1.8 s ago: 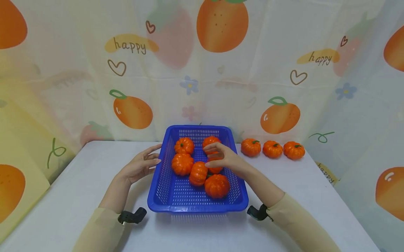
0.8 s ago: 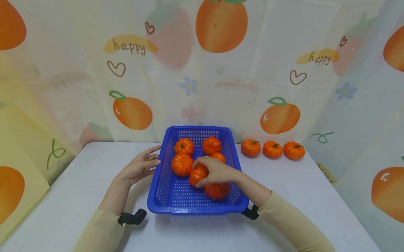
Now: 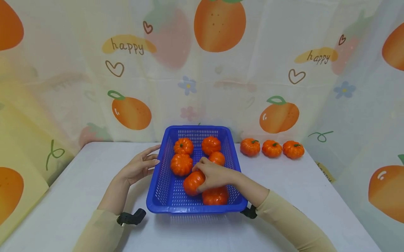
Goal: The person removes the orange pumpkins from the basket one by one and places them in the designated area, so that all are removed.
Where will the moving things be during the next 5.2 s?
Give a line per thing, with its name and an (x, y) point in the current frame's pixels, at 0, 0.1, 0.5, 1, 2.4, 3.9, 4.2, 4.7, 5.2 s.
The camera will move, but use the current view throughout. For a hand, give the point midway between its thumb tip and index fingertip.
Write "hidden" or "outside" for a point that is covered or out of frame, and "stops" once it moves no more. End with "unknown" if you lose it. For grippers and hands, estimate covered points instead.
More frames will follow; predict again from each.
small orange pumpkin: (194, 183) (194, 183) (194, 180) (195, 169) (226, 137) (252, 147) (254, 151) (254, 161) (255, 166)
right hand: (190, 180) (191, 181) (191, 177) (193, 168) (221, 135) (249, 145) (251, 151) (250, 160) (252, 164)

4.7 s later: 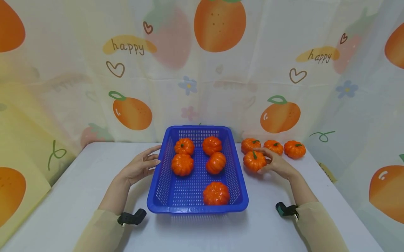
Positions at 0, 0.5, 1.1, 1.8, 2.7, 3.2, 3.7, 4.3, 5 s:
right hand: (251, 160) (253, 164) (254, 164) (256, 159) (253, 146) (233, 158) (213, 171) (204, 191) (207, 199)

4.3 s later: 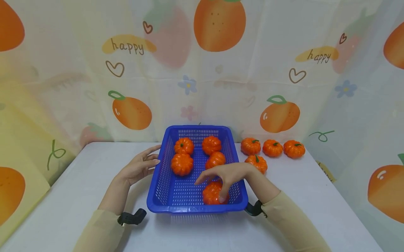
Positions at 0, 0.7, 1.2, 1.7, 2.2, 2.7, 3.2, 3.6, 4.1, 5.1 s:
small orange pumpkin: (215, 194) (213, 194) (209, 190) (208, 180) (209, 169) (223, 149) (245, 138) (254, 140) (269, 144) (282, 154)
right hand: (204, 191) (207, 198) (203, 192) (200, 179) (203, 168) (223, 144) (244, 134) (254, 138) (267, 144) (280, 155)

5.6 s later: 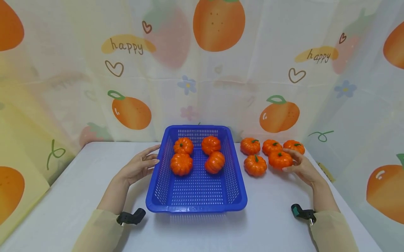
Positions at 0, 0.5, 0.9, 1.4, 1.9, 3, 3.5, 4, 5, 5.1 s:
small orange pumpkin: (280, 160) (279, 164) (279, 165) stops
right hand: (276, 158) (276, 163) (276, 165) (276, 165) (276, 163) (272, 147) (259, 142) (240, 140) (205, 148) (203, 149)

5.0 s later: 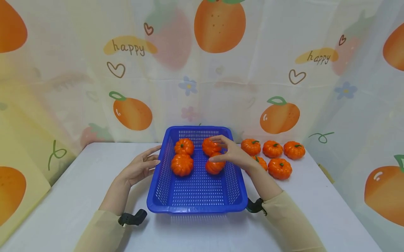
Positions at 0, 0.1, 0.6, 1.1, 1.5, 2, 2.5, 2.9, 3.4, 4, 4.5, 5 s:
small orange pumpkin: (215, 164) (215, 164) (215, 164) (212, 164) (208, 165) (206, 162) (206, 154) (216, 143) (240, 133) (272, 138) (291, 142) (309, 147)
right hand: (206, 149) (204, 150) (199, 158) (203, 161) (203, 162) (202, 158) (201, 153) (211, 141) (236, 131) (265, 133) (287, 138) (306, 146)

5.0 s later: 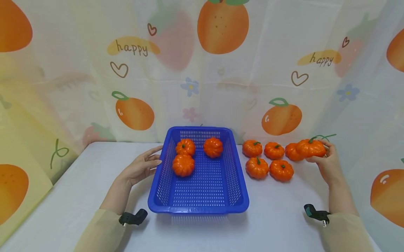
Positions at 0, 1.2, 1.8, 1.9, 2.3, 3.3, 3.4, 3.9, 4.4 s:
small orange pumpkin: (311, 149) (306, 167) (305, 169) stops
right hand: (308, 148) (303, 168) (301, 170) (300, 170) (300, 168) (328, 144) (327, 140) (309, 118) (265, 101)

